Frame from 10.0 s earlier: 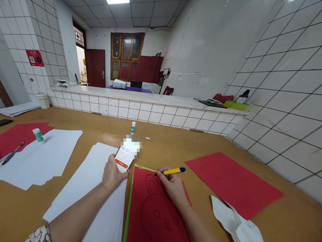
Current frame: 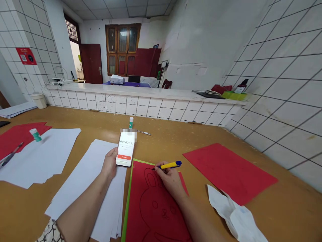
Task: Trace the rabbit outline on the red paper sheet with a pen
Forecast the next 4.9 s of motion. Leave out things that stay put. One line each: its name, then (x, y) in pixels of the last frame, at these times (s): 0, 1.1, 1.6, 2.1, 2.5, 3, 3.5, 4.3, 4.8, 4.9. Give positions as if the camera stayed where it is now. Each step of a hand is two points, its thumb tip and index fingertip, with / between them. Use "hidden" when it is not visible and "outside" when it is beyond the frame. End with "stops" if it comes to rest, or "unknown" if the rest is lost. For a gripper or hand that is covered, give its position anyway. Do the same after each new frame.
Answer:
left hand: (120, 147)/(122, 148) (120, 146)/(122, 146) (120, 146)/(122, 147) (120, 145)/(122, 149) (120, 146)/(121, 149) (119, 145)/(121, 147) (118, 142)/(120, 145) (120, 132)/(123, 139) (123, 132)/(122, 142) (123, 133)/(122, 141)
right hand: (155, 167)/(156, 168) (156, 166)/(158, 166) (156, 166)/(157, 167) (156, 164)/(158, 165) (154, 163)/(153, 163) (159, 156)/(154, 158) (160, 156)/(154, 159) (161, 157)/(156, 161) (160, 158)/(155, 161) (159, 159)/(155, 162)

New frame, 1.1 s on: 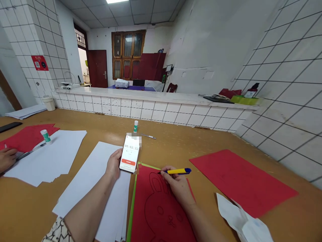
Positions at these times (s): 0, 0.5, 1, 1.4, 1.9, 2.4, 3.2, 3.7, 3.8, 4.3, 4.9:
left hand: (124, 149)/(126, 150) (124, 149)/(126, 151) (125, 149)/(126, 152) (125, 149)/(126, 152) (124, 148)/(125, 150) (122, 145)/(124, 148) (124, 135)/(128, 142) (128, 135)/(126, 145) stops
right hand: (161, 171)/(162, 172) (161, 171)/(162, 172) (161, 169)/(163, 170) (158, 168)/(158, 168) (164, 161)/(159, 163) (165, 161)/(159, 164) (166, 162)/(160, 166) (165, 162)/(160, 166) (164, 164)/(159, 167) (162, 164)/(165, 170) (161, 168)/(163, 172)

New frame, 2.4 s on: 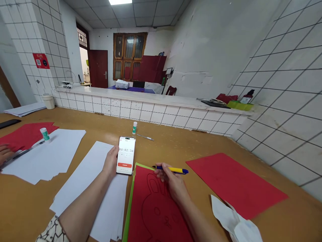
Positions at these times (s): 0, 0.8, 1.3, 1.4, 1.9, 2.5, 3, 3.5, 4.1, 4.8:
left hand: (121, 145)/(123, 148) (124, 136)/(127, 143) (127, 136)/(125, 146) (128, 137)/(126, 145) (127, 139)/(126, 145) (126, 137)/(125, 145) (126, 138)/(125, 144) (126, 138)/(125, 144) stops
right hand: (162, 163)/(157, 165) (164, 164)/(158, 167) (163, 164)/(157, 167) (161, 165)/(157, 169) (160, 166)/(162, 171) (158, 170)/(160, 173) stops

